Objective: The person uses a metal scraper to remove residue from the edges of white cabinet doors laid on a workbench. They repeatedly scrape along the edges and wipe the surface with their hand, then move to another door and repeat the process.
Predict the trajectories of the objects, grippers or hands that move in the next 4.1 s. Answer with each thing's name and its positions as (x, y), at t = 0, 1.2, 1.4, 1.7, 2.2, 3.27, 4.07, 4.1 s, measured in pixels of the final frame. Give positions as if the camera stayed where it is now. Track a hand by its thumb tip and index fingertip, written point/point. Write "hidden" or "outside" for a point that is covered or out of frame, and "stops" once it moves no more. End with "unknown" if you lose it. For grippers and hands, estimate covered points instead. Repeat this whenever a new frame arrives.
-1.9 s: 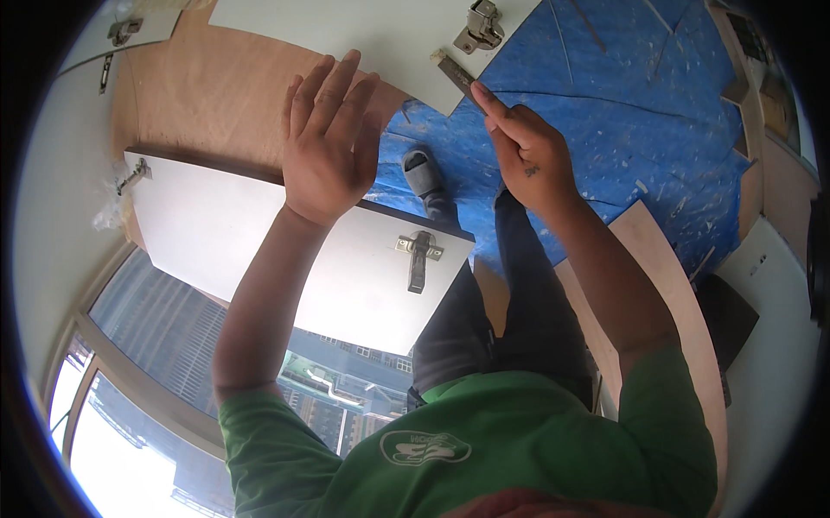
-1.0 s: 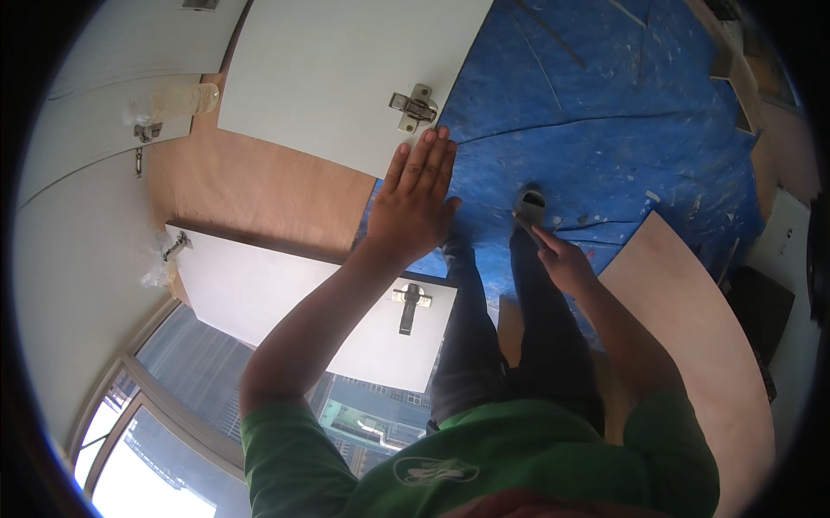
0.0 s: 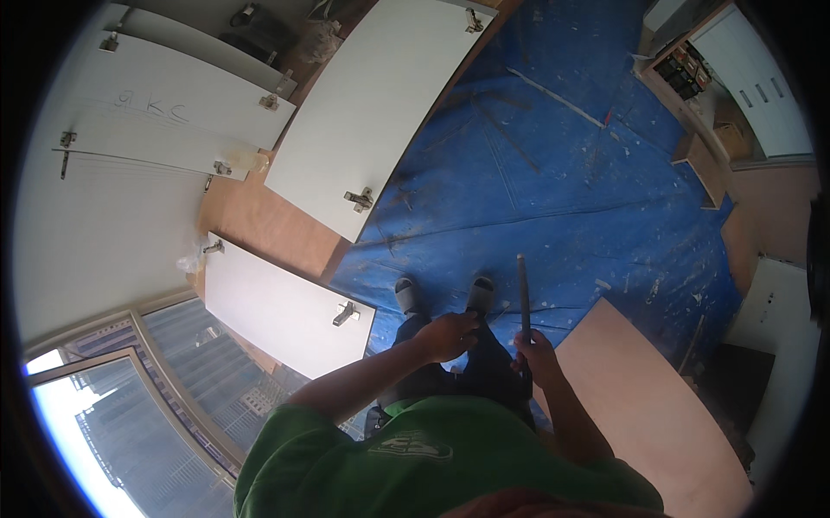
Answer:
metal file with black handle: (525, 308) outside outside outside outside stops
left hand: (473, 344)/(476, 324) (481, 54)/(477, 77) (491, 41)/(486, 53) (473, 126)/(459, 117) (477, 267)/(484, 284) (499, 146)/(499, 173) (365, 149)/(352, 140) (360, 150)/(345, 137)
right hand: (516, 339)/(518, 343) (476, 35)/(476, 58) (488, 7)/(491, 12) (520, 3)/(524, 3) outside outside outside outside

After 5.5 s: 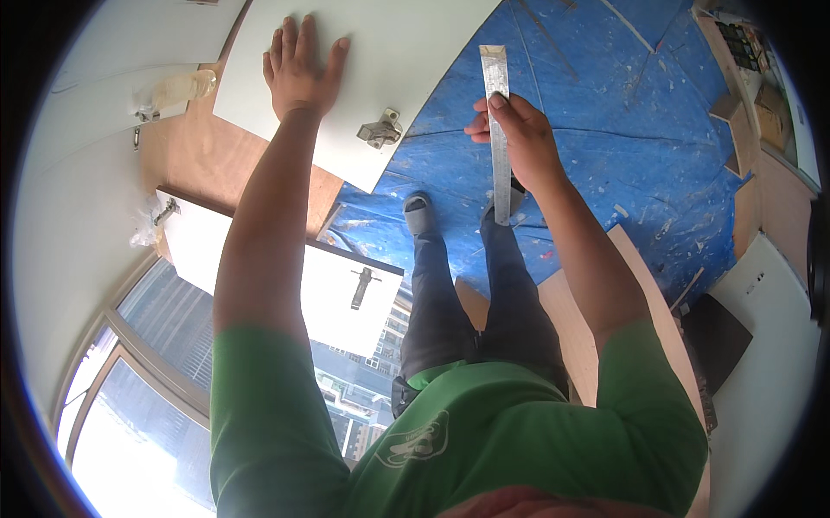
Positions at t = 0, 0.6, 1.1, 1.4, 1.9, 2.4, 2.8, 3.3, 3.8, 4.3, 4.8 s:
steel ruler scraper: (499, 135) (462, 158) (437, 175) (466, 100) (430, 183) (443, 113) (431, 160) (427, 158) (436, 159) (441, 178) (411, 169)
left hand: (346, 42)/(307, 15) (345, 39)/(307, 14) (341, 39)/(302, 14) (340, 40)/(302, 14) (343, 38)/(307, 12) (339, 38)/(306, 14) (330, 33)/(294, 12) stops
right hand: (496, 94)/(474, 103) (518, 4)/(517, 17) (401, 182)/(396, 170) (451, 101)/(453, 92) (400, 191)/(391, 174) (432, 101)/(435, 99) (406, 160)/(406, 145) (403, 160)/(401, 148) (416, 157)/(415, 145) (403, 182)/(397, 165) (375, 165)/(391, 182)

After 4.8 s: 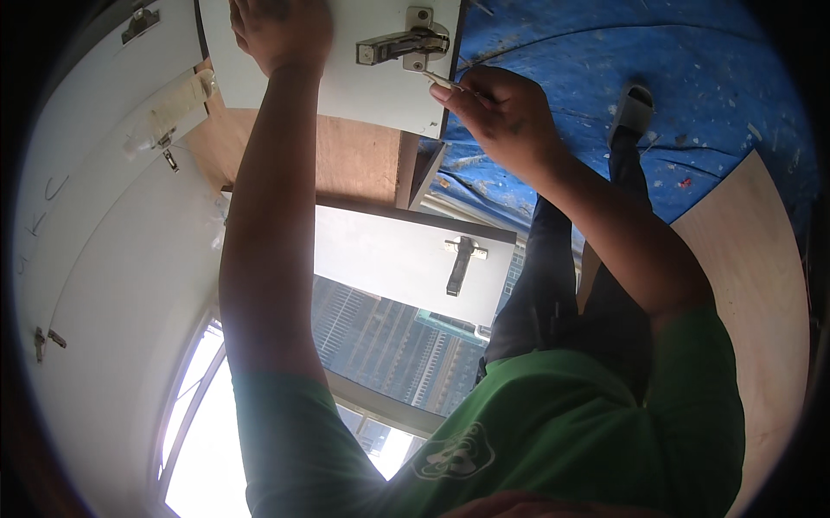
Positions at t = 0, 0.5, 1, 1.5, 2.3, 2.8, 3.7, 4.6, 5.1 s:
steel ruler scraper: (469, 92) (462, 147) (533, 153) (515, 53) (561, 22) (539, 2) outside outside (515, 24)
right hand: (434, 96)/(469, 114) (457, 165)/(464, 145) (468, 181)/(463, 145) (500, 68)/(493, 48) (516, 28)/(511, 10) outside outside outside (480, 29)/(474, 11)

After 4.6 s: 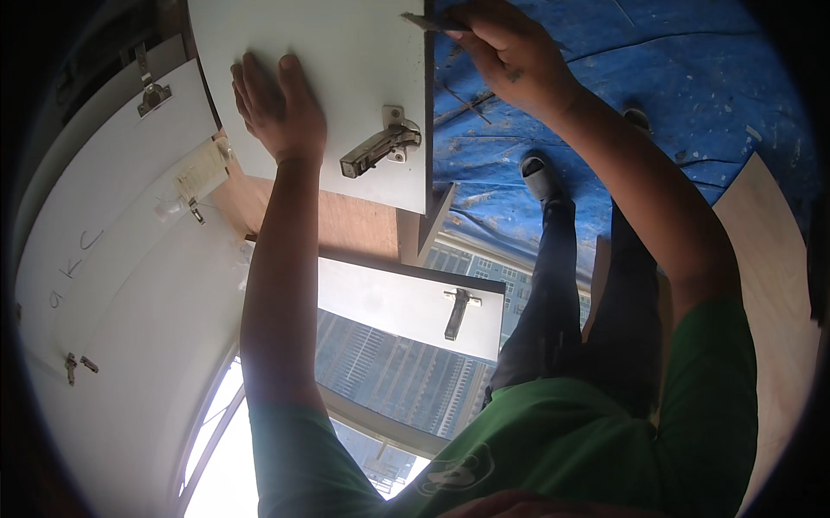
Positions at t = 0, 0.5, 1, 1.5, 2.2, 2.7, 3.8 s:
steel ruler scraper: (456, 26) (488, 93) (471, 131) (464, 169) (494, 185) (467, 208) (641, 129)
right hand: (454, 34)/(451, 26) (458, 101)/(448, 88) (440, 134)/(449, 135) (457, 179)/(460, 173) (460, 221)/(453, 219) (423, 217)/(443, 217) (617, 54)/(610, 71)

